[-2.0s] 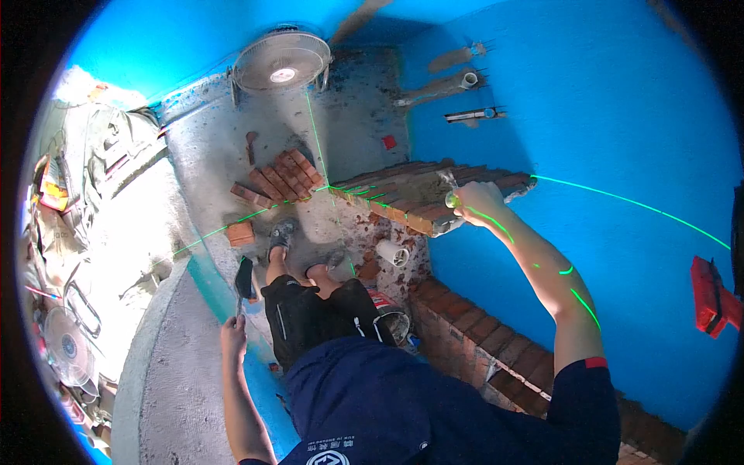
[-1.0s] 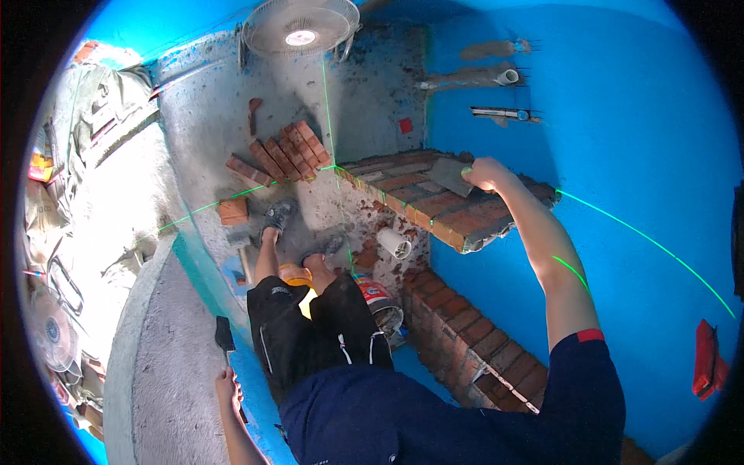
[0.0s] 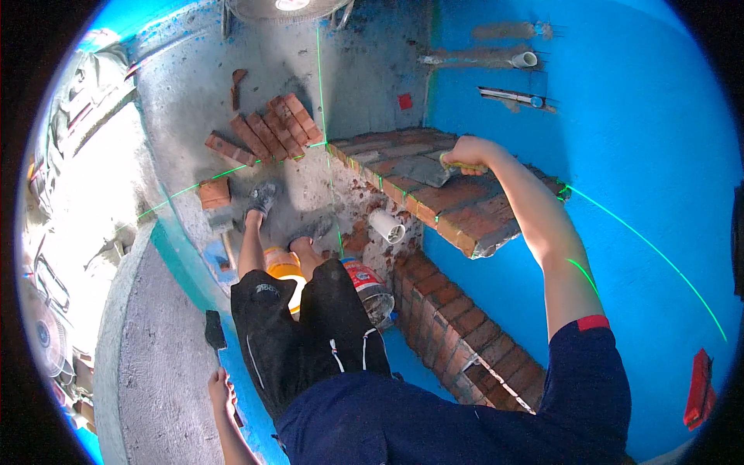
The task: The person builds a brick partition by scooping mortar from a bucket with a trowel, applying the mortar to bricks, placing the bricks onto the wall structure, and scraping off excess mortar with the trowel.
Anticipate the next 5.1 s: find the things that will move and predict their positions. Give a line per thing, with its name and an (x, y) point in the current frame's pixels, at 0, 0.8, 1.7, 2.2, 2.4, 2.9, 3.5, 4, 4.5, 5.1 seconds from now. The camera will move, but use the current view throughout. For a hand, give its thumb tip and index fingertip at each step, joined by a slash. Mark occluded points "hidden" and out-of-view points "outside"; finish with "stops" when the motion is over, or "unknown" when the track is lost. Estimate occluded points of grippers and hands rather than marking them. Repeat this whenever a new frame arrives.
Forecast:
green-handled trowel: (434, 167) (432, 160) (530, 309) (372, 351) (352, 343) (350, 335) (362, 307) stops
long steel brick trowel: (216, 342) (212, 338) (194, 268) (219, 229) (238, 211) (281, 260) (333, 284) (337, 248) (339, 226) (362, 247)
short red brick: (214, 193) (214, 193) (214, 193) (214, 193) (214, 193) (214, 193) (214, 193) (214, 193) (218, 192) (231, 199)
left hand: (220, 366)/(226, 378) (215, 364)/(221, 376) (196, 290)/(192, 305) (202, 244)/(194, 251) (214, 229)/(209, 234) (258, 289)/(256, 289) (329, 308)/(333, 309) (236, 195)/(223, 209) (211, 198)/(209, 178) (225, 206)/(229, 201)
right hand: (441, 160)/(462, 170) (439, 158)/(455, 161) (567, 350)/(551, 348) (400, 380)/(391, 385) (380, 371)/(372, 375) (380, 354)/(370, 364) (388, 325)/(381, 329) (344, 256)/(339, 266) (341, 244)/(342, 250) (362, 270)/(358, 274)

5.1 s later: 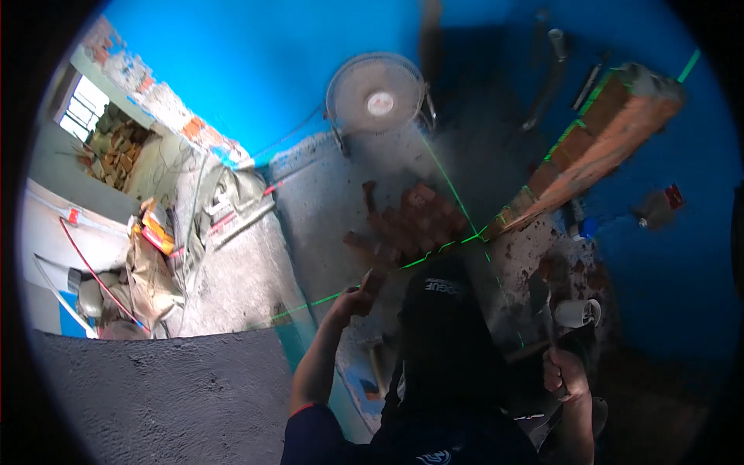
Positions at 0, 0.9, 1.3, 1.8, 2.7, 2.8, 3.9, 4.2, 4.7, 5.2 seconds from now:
long steel brick trowel: (548, 312) (545, 303) (697, 380) (581, 278) (600, 278) (603, 282) (567, 306) (581, 298) (597, 283) (572, 286)
short red brick: (371, 287) (510, 284) (513, 284) (505, 280) (499, 273) (502, 275) (524, 287) (523, 280) stops
left hand: (365, 296)/(372, 297) (512, 291)/(512, 288) (508, 287)/(504, 287) (497, 282)/(496, 284) (494, 275)/(507, 271) (494, 277)/(511, 268) (511, 308)/(531, 252) (508, 297)/(531, 249) (506, 294)/(529, 247) (516, 311)/(524, 246)
right hand: (555, 347)/(550, 356) (543, 363)/(535, 374) (613, 382)/(592, 379) (567, 350)/(553, 362) (575, 347)/(558, 362) (579, 349)/(560, 365) (547, 367)/(531, 379) (552, 384)/(544, 389) (559, 373)/(551, 379) (553, 356)/(537, 367)

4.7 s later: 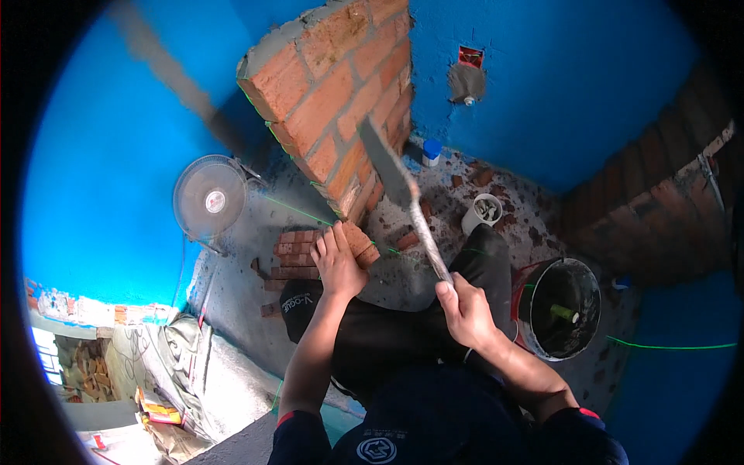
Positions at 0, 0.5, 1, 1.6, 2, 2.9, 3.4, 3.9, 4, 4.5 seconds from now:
long steel brick trowel: (408, 198) (406, 215) (592, 211) (559, 298) (537, 294) (550, 276) (480, 245) (475, 239) (457, 239) (481, 252)
short red brick: (358, 245) (349, 250) (354, 264) (374, 274) (374, 288) (480, 254) (455, 238) (406, 245) (408, 251) (364, 244)
left hand: (361, 266)/(339, 222) (366, 275)/(331, 227) (323, 274)/(364, 240) (355, 278)/(373, 256) (378, 285)/(371, 245) (473, 296)/(477, 218) (463, 277)/(447, 190) (410, 290)/(400, 193) (407, 295)/(400, 201) (385, 281)/(346, 210)
right hand: (439, 291)/(449, 298) (438, 279)/(444, 295) (596, 299)/(587, 313) (576, 316)/(576, 320) (553, 310)/(552, 316) (563, 333)/(554, 342) (515, 309)/(528, 296) (516, 307)/(527, 294) (504, 304)/(515, 291) (517, 319)/(527, 310)

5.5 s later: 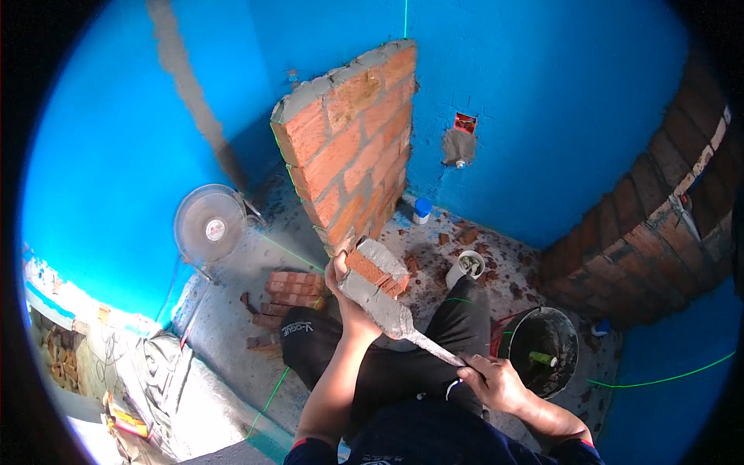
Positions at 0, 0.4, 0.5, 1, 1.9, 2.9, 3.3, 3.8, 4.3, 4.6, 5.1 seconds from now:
long steel brick trowel: (393, 316) (400, 308) (398, 311) (400, 294) (405, 328) (421, 221) (404, 228) (501, 188) (531, 48) (480, 6) outside
short red brick: (374, 270) (357, 267) (356, 268) (380, 301) (341, 269) (373, 301) (392, 263) (470, 217) (469, 31) (402, 1) outside
left hand: (399, 293)/(343, 255) (394, 293)/(333, 257) (389, 290)/(331, 257) (386, 328)/(377, 262) (347, 301)/(346, 256) (337, 318)/(383, 276) (381, 257)/(400, 253) (445, 219)/(435, 228) (442, 16)/(444, 34) outside/(422, 16) outside/(402, 24)
right hand: (461, 372)/(463, 355) (456, 365)/(463, 348) (456, 372)/(461, 355) (450, 359)/(444, 351) (465, 373)/(464, 363) (416, 320)/(416, 299) (403, 287)/(402, 279) (490, 228)/(481, 229) (537, 58)/(515, 67) (489, 19)/(452, 17) outside

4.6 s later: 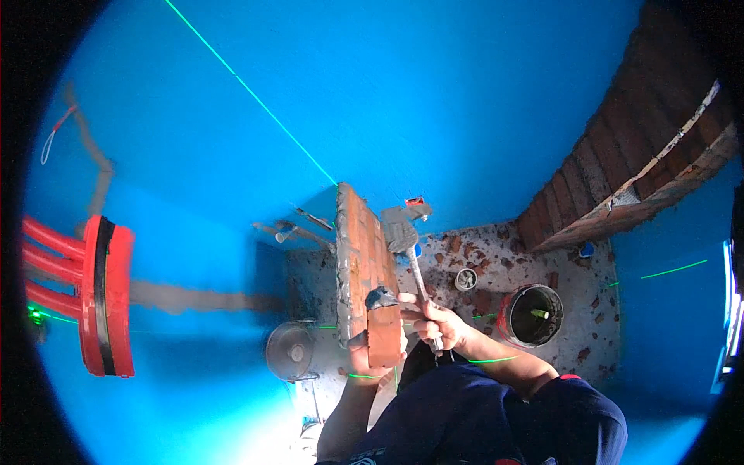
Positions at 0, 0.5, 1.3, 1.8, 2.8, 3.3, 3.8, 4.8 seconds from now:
long steel brick trowel: (406, 242) (378, 223) (450, 229) (475, 213) (465, 210) (461, 211) (451, 197) (376, 172)
short red brick: (385, 329) (379, 317) (332, 209) (339, 189) (339, 186) (339, 186) (338, 187) (344, 189)
left hand: (362, 326)/(394, 318) (363, 322)/(384, 318) (343, 220)/(325, 220) (350, 200)/(328, 198) (349, 197)/(328, 195) (350, 196)/(327, 195) (357, 211)/(344, 214) (357, 205)/(338, 205)
right hand: (427, 304)/(405, 299) (400, 304)/(393, 301) (487, 261)/(496, 260) (505, 234)/(508, 230) (497, 217)/(498, 225) (491, 220)/(497, 223) (483, 205)/(489, 210) (410, 168)/(405, 165)

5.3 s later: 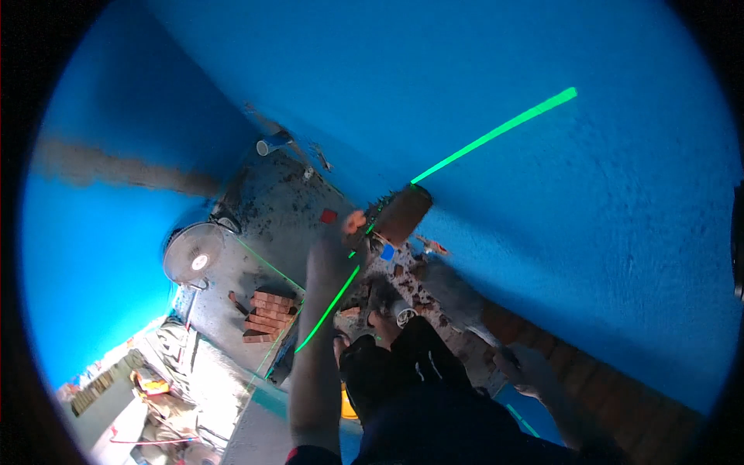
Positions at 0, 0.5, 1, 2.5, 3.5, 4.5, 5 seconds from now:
long steel brick trowel: (459, 305) (369, 299) (383, 281) (424, 272) (423, 271) (425, 258) (445, 279)
left hand: (376, 248)/(352, 211) (401, 235)/(386, 214) (407, 234)/(390, 214) (401, 230)/(385, 213) (396, 228)/(380, 208) (397, 226)/(384, 207) (394, 229)/(384, 214)
right hand: (502, 358)/(500, 354) (426, 352)/(425, 344) (426, 336)/(426, 338) (430, 321)/(425, 323) (417, 317)/(404, 331) (406, 315)/(393, 326) (437, 353)/(421, 373)

